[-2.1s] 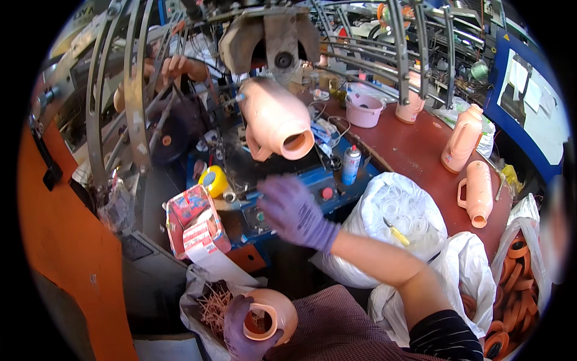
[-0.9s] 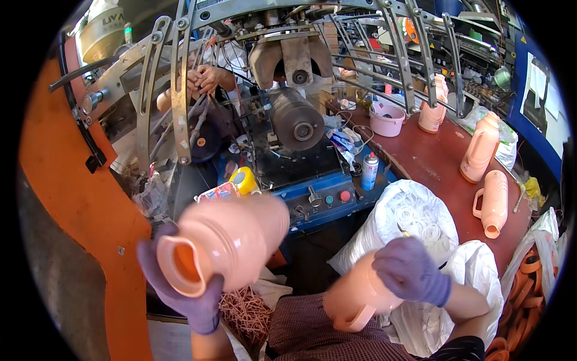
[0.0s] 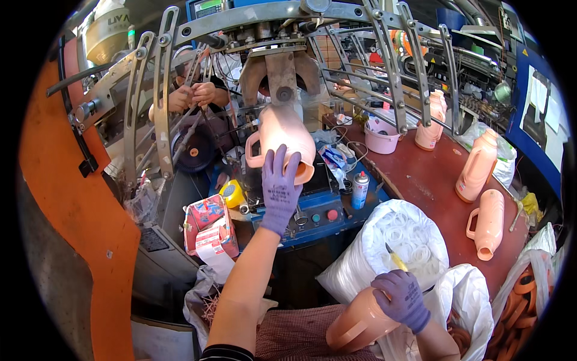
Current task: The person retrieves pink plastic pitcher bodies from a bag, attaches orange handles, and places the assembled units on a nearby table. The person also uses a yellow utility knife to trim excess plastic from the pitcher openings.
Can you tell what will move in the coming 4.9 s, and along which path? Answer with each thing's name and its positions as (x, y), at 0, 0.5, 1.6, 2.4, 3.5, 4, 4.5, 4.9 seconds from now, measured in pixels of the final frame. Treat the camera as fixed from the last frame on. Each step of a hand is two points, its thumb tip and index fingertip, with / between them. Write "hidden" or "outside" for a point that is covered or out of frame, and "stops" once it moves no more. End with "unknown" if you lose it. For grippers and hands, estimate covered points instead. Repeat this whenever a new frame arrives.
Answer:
pink plastic pitcher body: (362, 320) (361, 322) (382, 291) (403, 240) stops
pink plastic pitcher body: (285, 140) (286, 135) (283, 139) (292, 137) (293, 137) (292, 140) (293, 139) (296, 136)
left hand: (300, 178)/(300, 156) (296, 171)/(304, 152) (294, 173)/(301, 153) (289, 184)/(289, 162) (274, 195)/(283, 168) (274, 197)/(282, 169) (273, 195)/(283, 166) (276, 190)/(286, 163)
right hand: (377, 293)/(376, 288) (375, 295)/(377, 287) (450, 271)/(453, 260) (392, 132)/(391, 127) (378, 111)/(377, 109) (379, 125)/(378, 122) (384, 154)/(381, 150) (407, 116)/(401, 114)

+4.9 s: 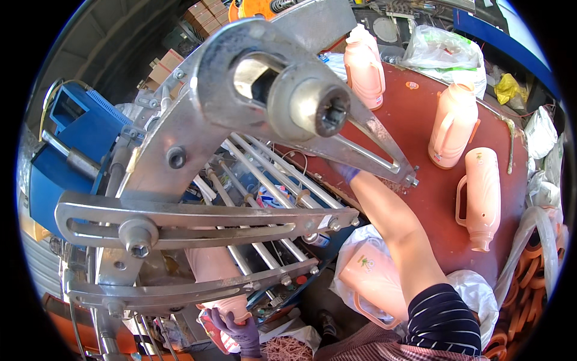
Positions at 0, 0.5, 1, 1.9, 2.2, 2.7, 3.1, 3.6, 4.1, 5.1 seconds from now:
pink plastic pitcher body: (216, 273) (216, 279) (214, 272) (214, 303) (212, 295) (208, 291) (211, 297) (219, 279) stops
left hand: (240, 316)/(228, 313) (242, 322)/(229, 317) (243, 317)/(229, 315) (237, 304)/(224, 305) (237, 298)/(230, 296) (239, 296)/(235, 294) (240, 300)/(231, 298) (307, 287)/(304, 276) (280, 197)/(284, 186) (279, 190)/(282, 180)
right hand: (320, 123)/(311, 120) (301, 115)/(287, 119) (317, 152)/(313, 158) (343, 233)/(342, 229) (356, 269)/(353, 260) outside (364, 280)/(358, 272) (332, 128)/(327, 129) (311, 124)/(300, 121) (311, 119)/(300, 123)

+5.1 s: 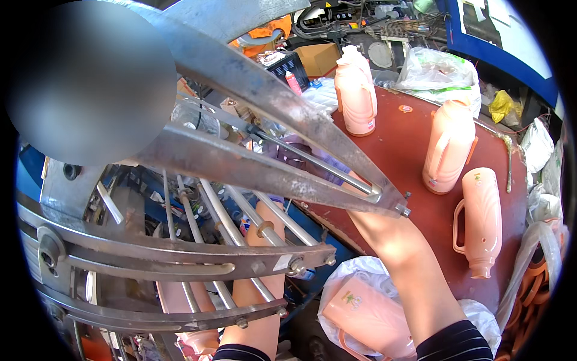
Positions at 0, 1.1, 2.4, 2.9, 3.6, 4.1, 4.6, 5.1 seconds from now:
pink plastic pitcher body: (188, 307) (188, 307) (179, 312) (181, 302) (182, 299) (182, 295) (181, 290) (183, 287)
left hand: (263, 215)/(267, 204) (316, 283)/(312, 271) (233, 331)/(198, 328) (217, 323)/(212, 320) (215, 326)/(216, 323) stops
right hand: (301, 140)/(288, 145) (346, 201)/(340, 202) outside outside outside stops

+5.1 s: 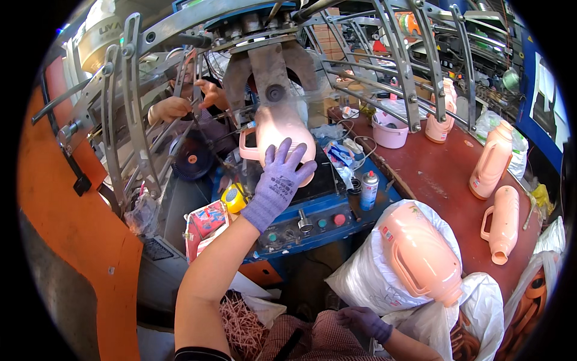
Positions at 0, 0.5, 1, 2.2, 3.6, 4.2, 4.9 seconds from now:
pink plastic pitcher body: (284, 135) (284, 135) (285, 135) (300, 132) stops
pink plastic pitcher body: hidden hidden hidden outside outside outside (237, 344)
left hand: (294, 176)/(312, 165) (298, 175)/(313, 164) (298, 174)/(313, 164) outside outside outside outside/(200, 354)
right hand: (347, 311)/(339, 313) (348, 312)/(340, 314) (347, 312)/(339, 314) (342, 341)/(338, 341) (342, 329)/(343, 332) (304, 323)/(305, 325) (324, 303)/(323, 305)

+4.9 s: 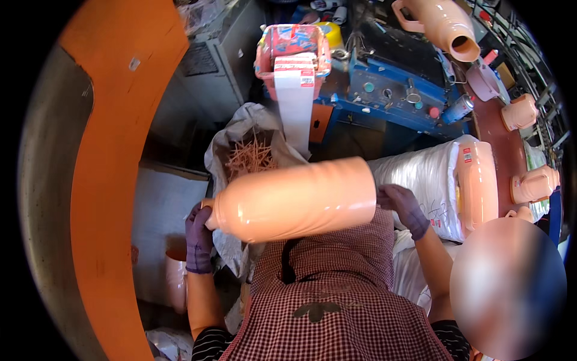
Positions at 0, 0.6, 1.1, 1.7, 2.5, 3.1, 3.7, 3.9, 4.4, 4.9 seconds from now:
pink plastic pitcher body: (293, 200) (294, 214) (285, 191) (292, 195) (288, 196) (307, 221) (341, 245) (345, 243) (312, 217) (356, 194)
red and white label sticker: hidden hidden (307, 84) (334, 178) (341, 196) hidden hidden hidden hidden hidden
thin pink plastic sprue stick: hidden hidden hidden hidden hidden (257, 129) (303, 197) (298, 215) hidden hidden
left hand: (213, 218)/(211, 206) (224, 223)/(233, 226) (219, 214)/(232, 227) (219, 212)/(232, 224) (213, 202)/(224, 210) (270, 189)/(238, 68) (305, 264)/(273, 135) (305, 274)/(271, 163) (238, 205)/(139, 131) (296, 191)/(249, 120)
right hand: (387, 184)/(379, 186) (311, 76)/(310, 71) (310, 82)/(309, 78) (346, 176)/(347, 174) (350, 197)/(349, 195) (371, 233)/(371, 211) (325, 254)/(322, 239) (311, 275)/(312, 260) (415, 211)/(416, 192) (454, 198)/(451, 188)

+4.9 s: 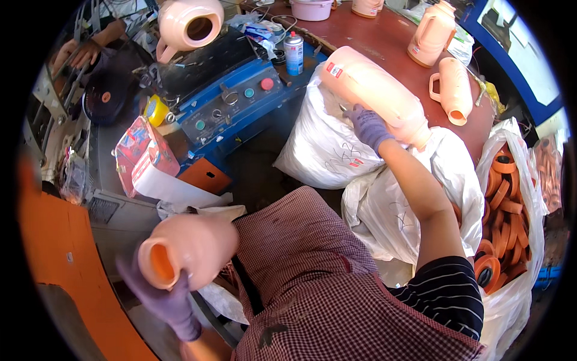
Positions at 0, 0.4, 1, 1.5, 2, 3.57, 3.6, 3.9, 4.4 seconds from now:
pink plastic pitcher body: (191, 248) (222, 227) (235, 228) (230, 229) (230, 235) (205, 244) stops
pink plastic pitcher body: (223, 359) (223, 359) (223, 359) (223, 359) (223, 359) (223, 359) outside (238, 360) outside
translucent white plastic ring: hidden hidden (240, 197) (228, 215) (248, 236) hidden hidden hidden hidden
left hand: (180, 265)/(123, 250) (228, 230)/(191, 210) (243, 241)/(202, 215) (248, 246)/(198, 221) (269, 248)/(220, 221) (213, 325)/(207, 330) (223, 338)/(220, 344) outside outside
right hand: (360, 124)/(351, 118) (368, 131)/(369, 130) (242, 191)/(229, 186) (244, 241)/(226, 231) (258, 251)/(242, 248) (286, 224)/(281, 224) (286, 224)/(281, 223) (256, 230)/(254, 227) (157, 169)/(150, 165)

